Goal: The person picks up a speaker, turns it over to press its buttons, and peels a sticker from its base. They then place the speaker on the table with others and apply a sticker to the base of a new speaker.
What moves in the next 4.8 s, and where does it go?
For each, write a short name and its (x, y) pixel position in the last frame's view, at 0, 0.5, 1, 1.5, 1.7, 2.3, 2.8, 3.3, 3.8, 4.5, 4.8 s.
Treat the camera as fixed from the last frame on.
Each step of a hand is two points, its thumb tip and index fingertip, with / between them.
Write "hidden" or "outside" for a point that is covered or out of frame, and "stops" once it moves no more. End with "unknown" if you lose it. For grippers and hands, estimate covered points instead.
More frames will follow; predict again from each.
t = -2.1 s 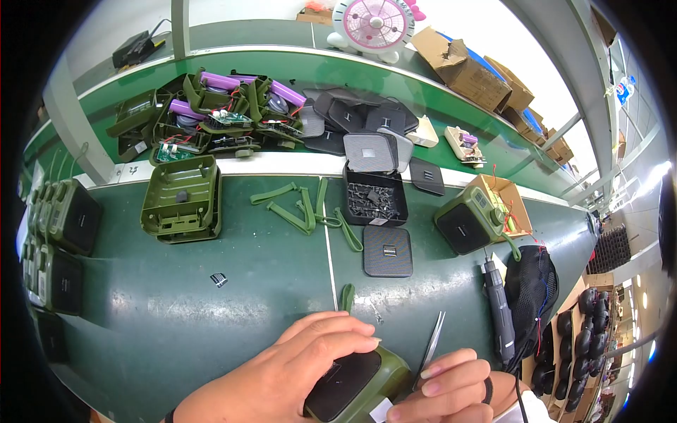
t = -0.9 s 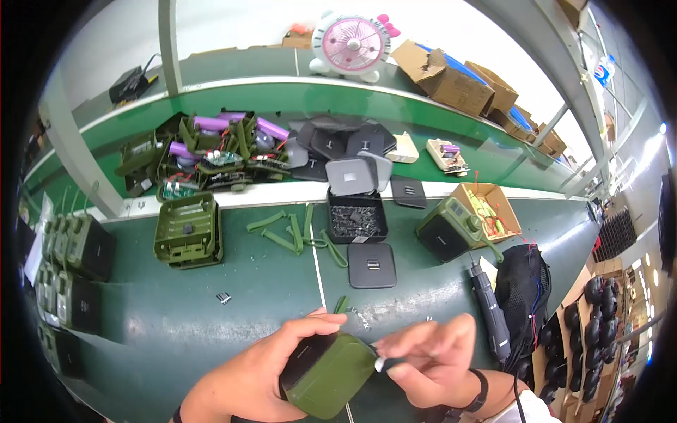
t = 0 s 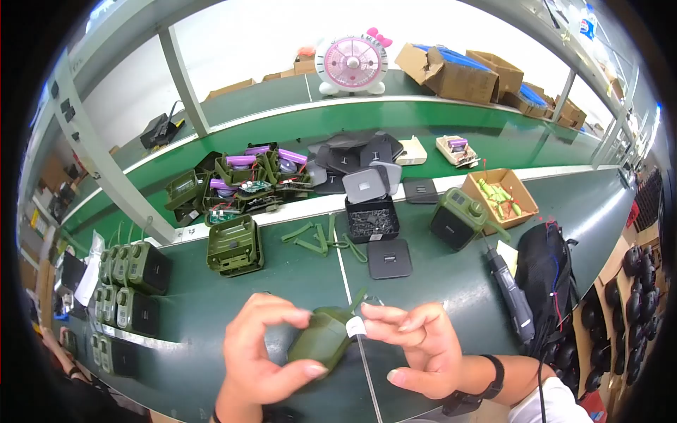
green speaker with black grille: (320, 341) (312, 335) (312, 335) (335, 356) (338, 358) (369, 401) (357, 363) (360, 331) (360, 340) (358, 321) (352, 322)
small white sticker: (355, 327) (337, 354) (310, 369) (214, 339) (221, 350) (322, 355) (354, 289) (377, 273) (373, 279) (384, 273) (384, 278)
small black printed label: (266, 295) (266, 295) (266, 295) (266, 295) (266, 295) (266, 295) (266, 295) (267, 294) (268, 294) (344, 341) (349, 342)
left hand: (327, 370)/(297, 307) (323, 357)/(284, 333) (304, 360)/(273, 337) (208, 337)/(189, 318) (218, 349)/(200, 328) (303, 343)/(282, 312) (263, 296)/(256, 291) (267, 293)/(258, 285) (263, 296)/(257, 295) (338, 333)/(330, 335) (340, 331)/(332, 342)
right hand: (387, 373)/(406, 328) (373, 404)/(380, 370) (347, 379)/(333, 292) (348, 385)/(333, 334) (352, 389)/(336, 340) outside/(354, 390) (362, 390)/(344, 349) (357, 366)/(354, 316) (358, 367)/(351, 329) (354, 348)/(356, 312) (352, 349)/(355, 311)

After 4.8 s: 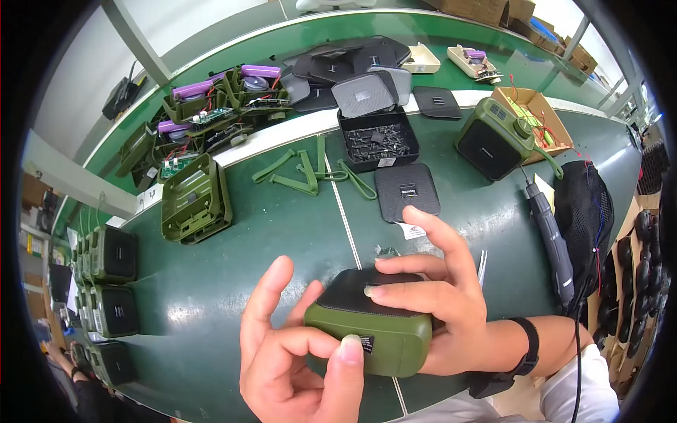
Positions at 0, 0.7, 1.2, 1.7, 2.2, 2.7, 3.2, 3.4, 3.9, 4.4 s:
green speaker with black grille: (369, 323) (372, 320) (372, 321) (373, 335) (381, 361) (392, 406) (381, 406) (371, 379) (374, 357) (372, 350)
small white sticker: (411, 229) (414, 232) (414, 235) (410, 256) (388, 260) (355, 327) (333, 339) (297, 416) (371, 409) (371, 402)
small black printed label: (364, 344) (366, 346) (368, 347) (371, 362) (389, 387) (382, 394) (375, 401) (372, 403) (368, 385) (367, 382)
right hand: (367, 341)/(370, 293) (367, 341)/(374, 290) (367, 343)/(374, 293) (368, 350)/(375, 308) (385, 379)/(374, 344) outside/(390, 415) outside/(370, 411) (376, 401)/(361, 364) (373, 376)/(372, 339) (371, 372)/(373, 333)

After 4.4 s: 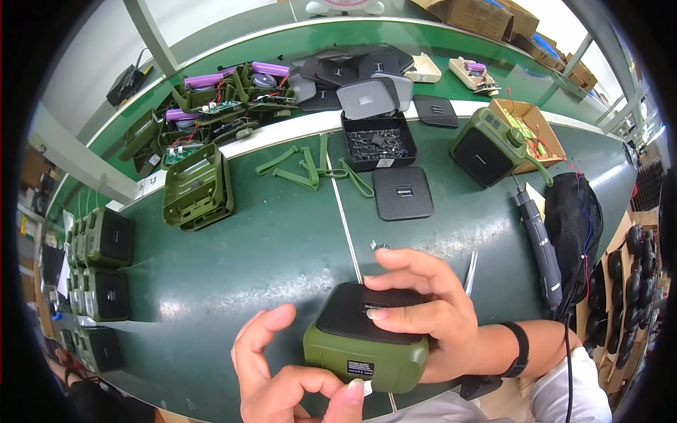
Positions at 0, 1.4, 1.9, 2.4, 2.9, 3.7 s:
green speaker with black grille: (367, 336) (378, 340) (380, 346) (386, 387) (338, 408) (109, 379)
small white sticker: (365, 388) (373, 386) (377, 390) (391, 410) hidden hidden
small black printed label: (361, 369) (373, 370) (377, 373) (386, 391) hidden hidden
left hand: (351, 382)/(333, 392) (377, 379)/(315, 367) (350, 373)/(301, 365) (247, 408)/(295, 331) (308, 401)/(303, 354) (136, 390)/(96, 382)
right hand: (364, 360)/(370, 316) (367, 368)/(384, 319) (374, 368)/(386, 328) (376, 408)/(388, 364) outside/(332, 406) (372, 362)/(421, 257)

